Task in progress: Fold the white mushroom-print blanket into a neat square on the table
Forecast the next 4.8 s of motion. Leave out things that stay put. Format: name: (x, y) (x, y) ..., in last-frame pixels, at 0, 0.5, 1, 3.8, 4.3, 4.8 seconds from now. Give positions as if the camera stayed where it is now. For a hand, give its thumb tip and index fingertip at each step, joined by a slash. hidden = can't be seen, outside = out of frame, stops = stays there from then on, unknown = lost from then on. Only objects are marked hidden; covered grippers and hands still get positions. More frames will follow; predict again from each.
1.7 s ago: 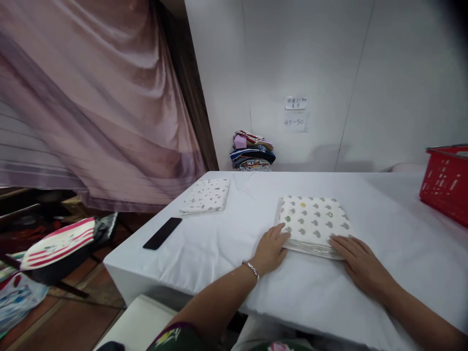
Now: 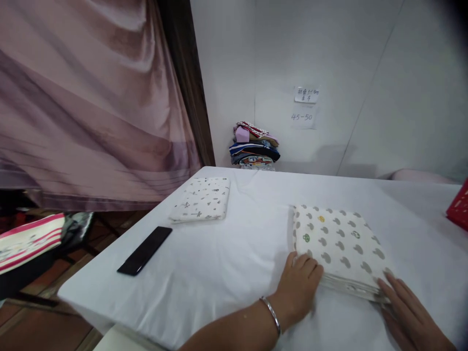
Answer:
white mushroom-print blanket: (337, 246) (330, 240) (332, 243) (330, 237) (328, 237) (337, 242)
left hand: (315, 279)/(322, 272) (316, 278)/(320, 274) (313, 280)/(320, 272) (312, 280)/(317, 259) (304, 278)/(314, 260) (304, 273)/(315, 267)

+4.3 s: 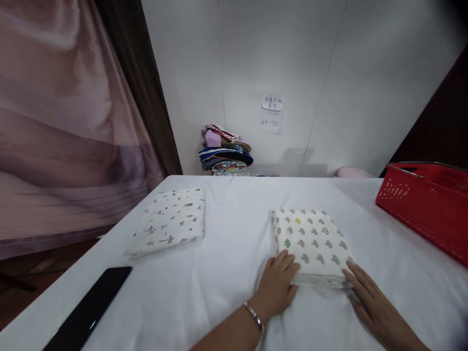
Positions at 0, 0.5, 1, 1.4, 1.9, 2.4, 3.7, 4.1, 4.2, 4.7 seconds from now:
white mushroom-print blanket: (309, 241) (318, 245) (329, 255) (335, 259) (328, 254) (323, 251) (332, 251) stops
left hand: (296, 288)/(303, 268) (296, 283)/(305, 274) (329, 317)/(333, 300) (287, 258)/(286, 249) (276, 226)/(276, 217) (273, 223)/(276, 218) (349, 296)/(348, 289) (348, 297)/(347, 289) (348, 297)/(345, 292) (354, 292)/(349, 292)
right hand: (352, 301)/(345, 273) (358, 289)/(343, 270) (385, 289)/(364, 274) (342, 287)/(329, 267) (314, 313)/(303, 282) (313, 309)/(300, 283) (387, 277)/(374, 267) (386, 279)/(374, 271) (384, 280)/(371, 271) (385, 280)/(371, 275)

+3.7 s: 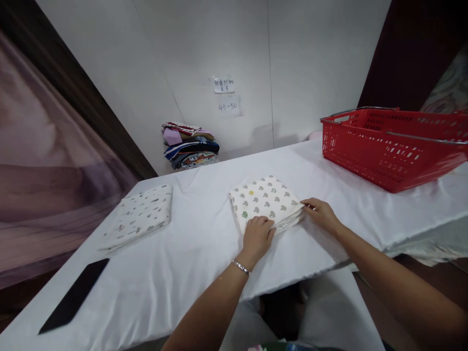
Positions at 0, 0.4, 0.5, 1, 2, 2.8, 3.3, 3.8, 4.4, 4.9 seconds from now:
white mushroom-print blanket: (265, 203) (266, 203) (266, 203) (264, 202) (264, 202) (264, 205) (266, 207) (275, 205) stops
left hand: (274, 230)/(275, 225) (273, 230)/(274, 226) (273, 231)/(273, 228) (276, 226)/(275, 228) (274, 227)/(275, 231) (273, 232)/(273, 230) (245, 221)/(237, 211) (241, 219)/(237, 209) (234, 212)/(240, 205) (236, 212)/(241, 200)
right hand: (305, 209)/(299, 206) (306, 211)/(300, 208) (306, 212)/(300, 209) (300, 211)/(293, 211) (304, 215)/(296, 214) (302, 220)/(296, 214) (293, 208)/(295, 197) (292, 209)/(288, 197) (285, 240)/(275, 227) (283, 240)/(274, 227)

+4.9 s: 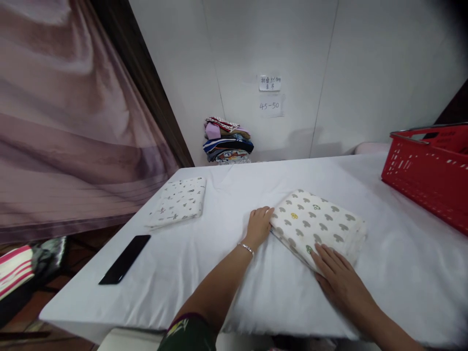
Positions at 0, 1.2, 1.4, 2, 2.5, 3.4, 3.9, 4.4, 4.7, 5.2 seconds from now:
left hand: (267, 222)/(274, 211) (278, 238)/(288, 236) (292, 232)/(299, 228) (306, 240)/(306, 225) (302, 228)/(295, 216) (297, 228)/(289, 213) (297, 227)/(289, 212) (334, 295)/(334, 260) (310, 270)/(315, 258) (282, 256)/(288, 247)
right hand: (319, 272)/(310, 254) (328, 277)/(312, 260) (327, 277)/(311, 260) (326, 221)/(329, 207) (333, 223)/(339, 213) (295, 208)/(296, 198) unknown

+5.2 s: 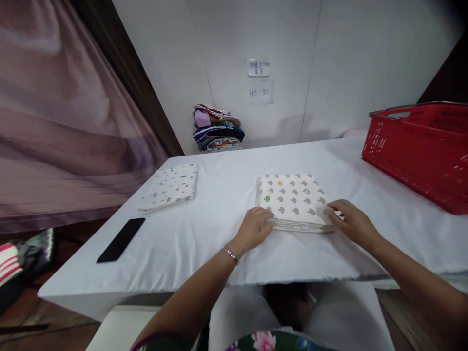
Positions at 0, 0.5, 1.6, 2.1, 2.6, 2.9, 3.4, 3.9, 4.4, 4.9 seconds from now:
left hand: (270, 224)/(276, 216) (279, 219)/(279, 222) (293, 222)/(292, 222) (295, 223)/(294, 221) (297, 222)/(296, 220) (296, 220)/(295, 223) (288, 222)/(292, 222) (277, 227)/(277, 224) (268, 215)/(270, 217) (264, 188)/(260, 192)
right hand: (326, 212)/(325, 209) (316, 220)/(311, 222) (318, 221)/(309, 219) (321, 222)/(311, 221) (322, 223)/(313, 224) (321, 224)/(312, 223) (320, 226)/(308, 223) (318, 229)/(309, 221) (327, 226)/(320, 214) (311, 184)/(313, 187)

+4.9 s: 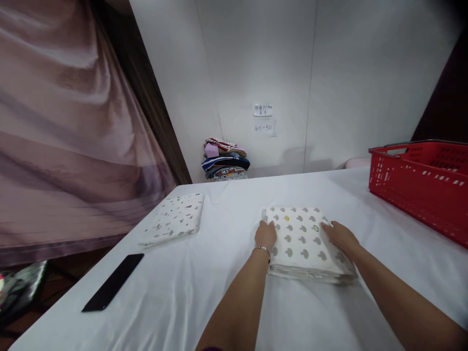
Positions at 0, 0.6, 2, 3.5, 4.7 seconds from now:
white mushroom-print blanket: (303, 239) (301, 241) (300, 238) (288, 236) (288, 234)
left hand: (271, 222)/(267, 227) (269, 212)/(266, 219) (274, 227)/(265, 222) (278, 272)/(283, 272) (246, 249)/(244, 246)
right hand: (322, 221)/(324, 223) (316, 212)/(322, 222) (332, 237)/(333, 229) (319, 286)/(308, 273) (296, 276)/(287, 259)

